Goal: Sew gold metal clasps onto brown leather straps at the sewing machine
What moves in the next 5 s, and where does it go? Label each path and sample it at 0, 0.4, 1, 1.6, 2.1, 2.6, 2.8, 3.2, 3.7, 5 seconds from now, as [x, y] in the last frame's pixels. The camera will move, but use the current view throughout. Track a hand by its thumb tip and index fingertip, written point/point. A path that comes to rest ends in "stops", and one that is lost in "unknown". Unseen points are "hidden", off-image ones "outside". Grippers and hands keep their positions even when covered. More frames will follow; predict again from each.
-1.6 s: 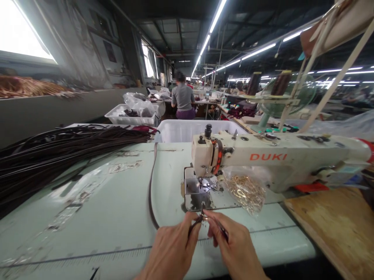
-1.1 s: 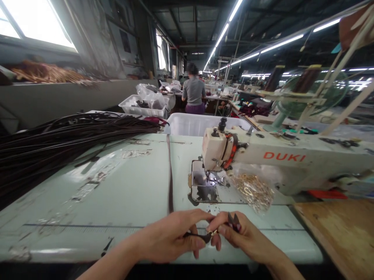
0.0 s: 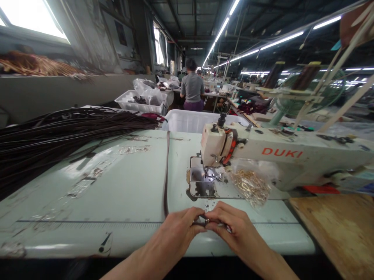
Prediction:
brown leather strap: [166, 202] [164, 198] [163, 194] [180, 163] [186, 158] [193, 161] [195, 147] [206, 173] stops
gold metal clasp: [207, 221] [211, 217] hidden hidden hidden [209, 191] [209, 189] [209, 187] stops
thread snips: [226, 226] [230, 226] [217, 231] [211, 183] [214, 182] [214, 185] [213, 183] [211, 183] [212, 185] [213, 189]
left hand: [204, 226]/[206, 224] [203, 218]/[204, 222] [199, 224]/[204, 231] [202, 182]/[204, 185] [203, 181]/[203, 182] [204, 186]/[207, 186] [204, 180]/[205, 180] [203, 176]/[206, 175] stops
right hand: [209, 225]/[204, 223] [212, 222]/[210, 223] [213, 230]/[210, 231] [207, 184]/[209, 189] [210, 185]/[210, 184] [211, 186]/[208, 188] [211, 184]/[207, 184] [215, 183]/[209, 181] [213, 185]/[209, 184] [212, 183]/[210, 184]

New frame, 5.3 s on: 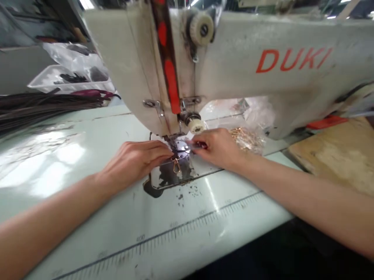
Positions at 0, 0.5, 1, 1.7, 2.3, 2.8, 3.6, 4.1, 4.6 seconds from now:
brown leather strap: [175, 152] [174, 153] [176, 154] [155, 127] [145, 128] [145, 126] [173, 154] stops
gold metal clasp: [176, 166] [177, 167] [177, 168] [174, 172] [170, 174] [169, 175] [175, 170] [177, 168] [177, 165]
thread snips: [198, 144] [197, 135] [198, 137] [193, 141] [187, 145] [189, 145] [191, 148] [187, 157] [189, 158]
left hand: [166, 159]/[173, 154] [169, 159]/[173, 156] [170, 160]/[174, 157] [173, 165]/[174, 159] [161, 163]/[167, 165] [159, 162]/[162, 167] [165, 155]/[176, 157] [166, 156]/[176, 157] [166, 153]/[176, 154]
right hand: [192, 145]/[194, 147] [193, 138]/[198, 143] [192, 140]/[196, 144] [186, 152]/[183, 149] [178, 155]/[178, 152] [179, 153]/[180, 150] [183, 152]/[185, 151] [183, 157]/[179, 159] [186, 156]/[182, 161]

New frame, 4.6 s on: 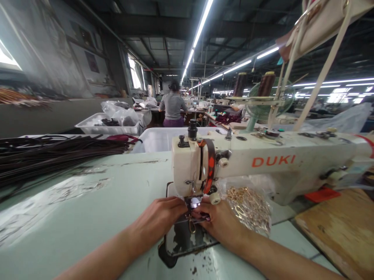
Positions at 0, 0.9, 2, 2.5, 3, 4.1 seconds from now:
brown leather strap: [189, 210] [185, 202] [186, 207] [166, 177] [155, 187] [151, 193]
gold metal clasp: [192, 226] [191, 219] hidden hidden hidden [195, 209]
thread snips: [202, 217] [200, 207] [199, 246] [200, 243] [201, 238] [201, 200]
left hand: [186, 213]/[192, 214] [182, 206]/[187, 202] [183, 206]/[188, 208] [182, 207]/[187, 204] [181, 208]/[183, 204] [182, 210]/[187, 207]
right hand: [199, 215]/[196, 220] [196, 209]/[194, 202] [193, 231]/[194, 229] [204, 228]/[197, 231] [203, 221]/[195, 219] [199, 202]/[198, 203]

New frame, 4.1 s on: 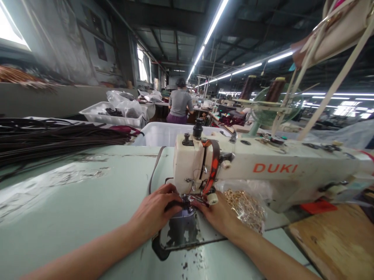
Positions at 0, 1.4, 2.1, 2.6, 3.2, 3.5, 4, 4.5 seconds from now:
brown leather strap: [150, 187] [154, 183] [154, 183] [150, 194] [154, 198] [156, 194] [151, 199] [151, 199]
left hand: [178, 207]/[183, 204] [180, 205]/[185, 204] [180, 203]/[183, 203] [176, 213]/[183, 215] [175, 229]/[187, 237] [173, 236]/[187, 227] [177, 233]/[191, 223] [179, 225]/[191, 223]

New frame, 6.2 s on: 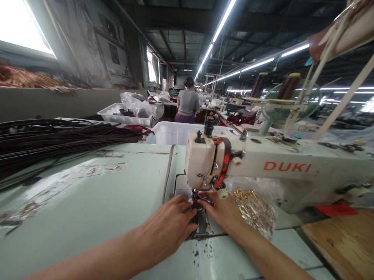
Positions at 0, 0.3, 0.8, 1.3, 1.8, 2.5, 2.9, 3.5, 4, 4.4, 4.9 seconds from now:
brown leather strap: [164, 198] [164, 198] [167, 194] [165, 197] [165, 196] [165, 253] [167, 217] [162, 198] [160, 200] [159, 201] [157, 204]
left hand: [198, 224]/[197, 220] [202, 234]/[200, 216] [191, 234]/[200, 221] [190, 238]/[196, 222] [191, 230]/[199, 208] [190, 251]/[200, 225] unknown
right hand: [202, 199]/[199, 194] [201, 199]/[199, 194] [201, 199]/[199, 194] [203, 199]/[202, 193] [205, 198]/[208, 196] [202, 204]/[201, 200] [202, 205]/[201, 200] [200, 204]/[202, 199] [208, 213]/[209, 205] [204, 206]/[205, 208] [206, 208]/[207, 209]

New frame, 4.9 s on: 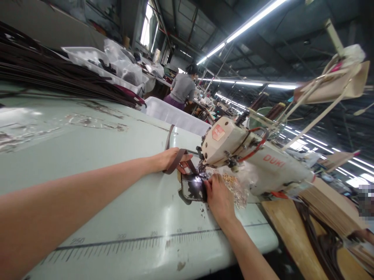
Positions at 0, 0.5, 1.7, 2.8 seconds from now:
brown leather strap: [168, 171] [168, 173] [167, 172] [170, 184]
left hand: [200, 160]/[190, 166] [201, 161]/[190, 168] [198, 158]/[192, 168] [202, 172]/[191, 178]
right hand: [209, 181]/[208, 183] [208, 180]/[208, 183] [213, 179]/[210, 180] [205, 180]/[205, 174]

